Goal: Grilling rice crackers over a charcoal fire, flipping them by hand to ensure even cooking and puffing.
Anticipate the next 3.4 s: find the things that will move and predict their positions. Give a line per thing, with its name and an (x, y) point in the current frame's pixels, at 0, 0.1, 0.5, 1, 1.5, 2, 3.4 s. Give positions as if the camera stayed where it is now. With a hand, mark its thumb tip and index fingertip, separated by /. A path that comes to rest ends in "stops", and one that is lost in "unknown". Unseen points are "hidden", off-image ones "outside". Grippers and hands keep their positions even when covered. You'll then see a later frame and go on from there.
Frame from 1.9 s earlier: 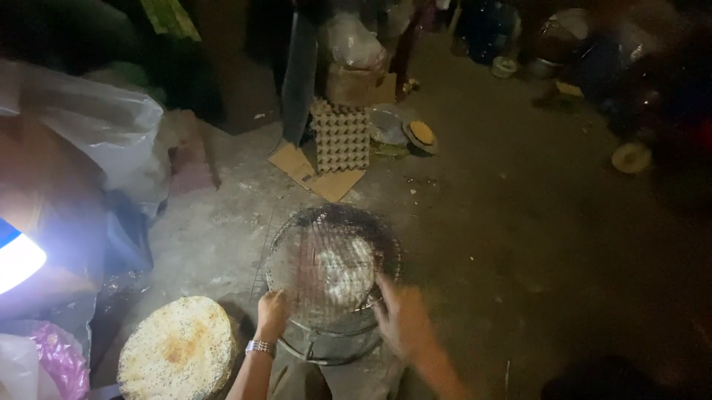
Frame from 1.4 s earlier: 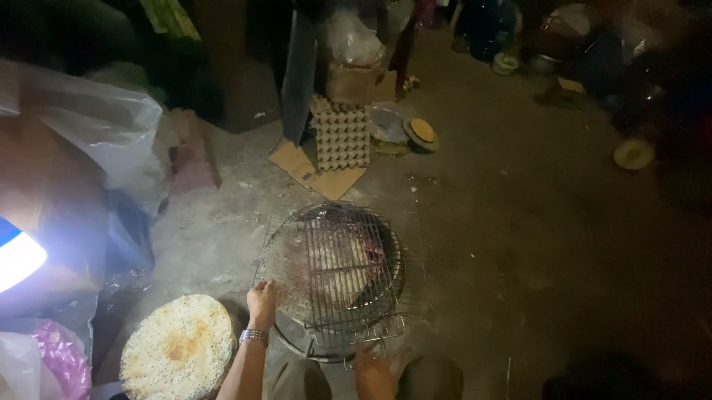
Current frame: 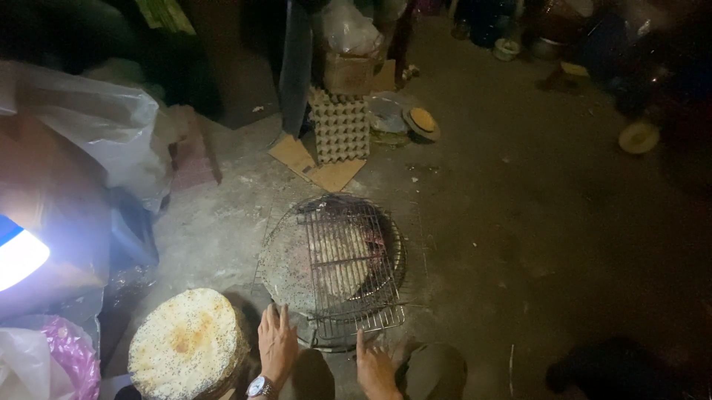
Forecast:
round sesame rice cracker: (317, 264) (317, 264) (317, 264) (317, 264) (317, 264) (317, 264) (320, 238)
rectangular wire grill rack: (349, 264) (349, 264) (347, 266) (346, 266) (345, 268) (346, 269) (356, 233)
left hand: (295, 327)/(284, 304) (296, 327)/(287, 301) (302, 323)/(292, 290) (301, 320)/(296, 287) (300, 317)/(298, 284) (295, 317)/(299, 284) (313, 256)/(316, 238)
right hand: (362, 354)/(362, 325) (362, 356)/(362, 327) (360, 356)/(361, 329) (361, 359)/(359, 329) (357, 360)/(360, 332) (359, 362)/(359, 332) (389, 278)/(395, 246)

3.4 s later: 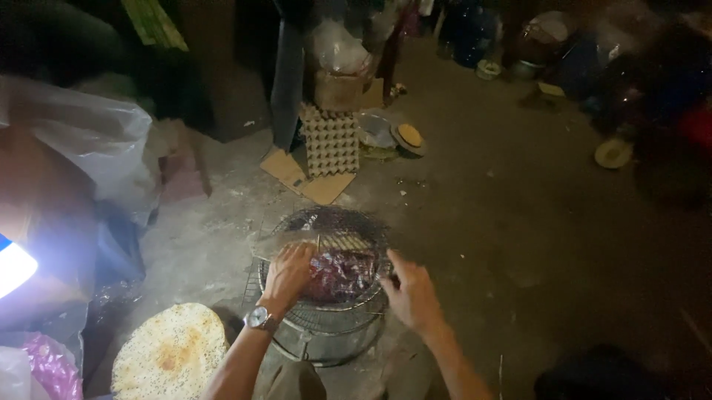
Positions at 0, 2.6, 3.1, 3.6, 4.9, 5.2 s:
round sesame rice cracker: (317, 244) (327, 279) stops
rectangular wire grill rack: (352, 239) (353, 270) (350, 271) (350, 271) (345, 272) (345, 266)
right hand: (384, 282)/(390, 251) (364, 366)/(370, 335) (359, 366)/(369, 334) (360, 365)/(367, 335) (360, 366)/(364, 334) (361, 359)/(368, 325)

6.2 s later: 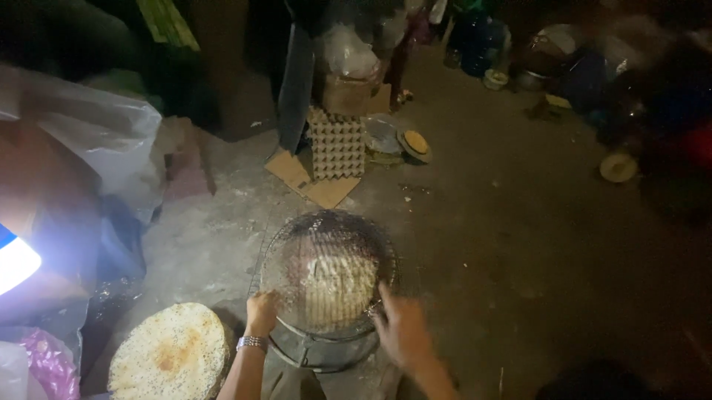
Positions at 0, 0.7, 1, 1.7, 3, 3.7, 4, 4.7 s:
rectangular wire grill rack: (344, 262) (347, 276) (347, 277) stops
left hand: (273, 290)/(275, 290) (265, 306)/(260, 299) (276, 330)/(275, 323) (286, 350)/(287, 341) (283, 349)/(277, 326) (273, 337)/(279, 303) (275, 333)/(277, 303) (276, 328)/(279, 299)
right hand: (375, 317)/(382, 282) (355, 370)/(361, 348) (360, 372)/(361, 342) (360, 372)/(359, 345) (358, 374)/(360, 344) stops

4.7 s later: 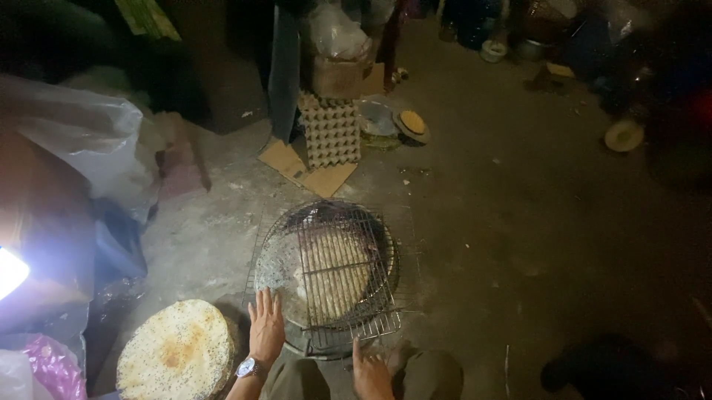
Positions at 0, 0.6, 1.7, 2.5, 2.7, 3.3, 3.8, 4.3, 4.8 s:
round sesame rice cracker: (311, 277) (311, 277) (334, 283) (316, 272) stops
rectangular wire grill rack: (343, 271) (343, 270) (373, 199) (337, 260) (344, 265) stops
left hand: (275, 320)/(277, 291) (275, 318)/(276, 292) (281, 279)/(292, 272) (292, 313)/(297, 312) (308, 334)/(303, 326) (288, 335)/(290, 328) (293, 335)/(293, 327) (307, 339)/(300, 317) (312, 335)/(301, 301)
right hand: (359, 365)/(358, 336) (358, 365)/(358, 335) (402, 208)/(410, 179) (353, 352)/(355, 321) (360, 356)/(360, 327) (363, 352)/(360, 327) (362, 351)/(361, 326) (362, 354)/(361, 327) (362, 358)/(360, 329)

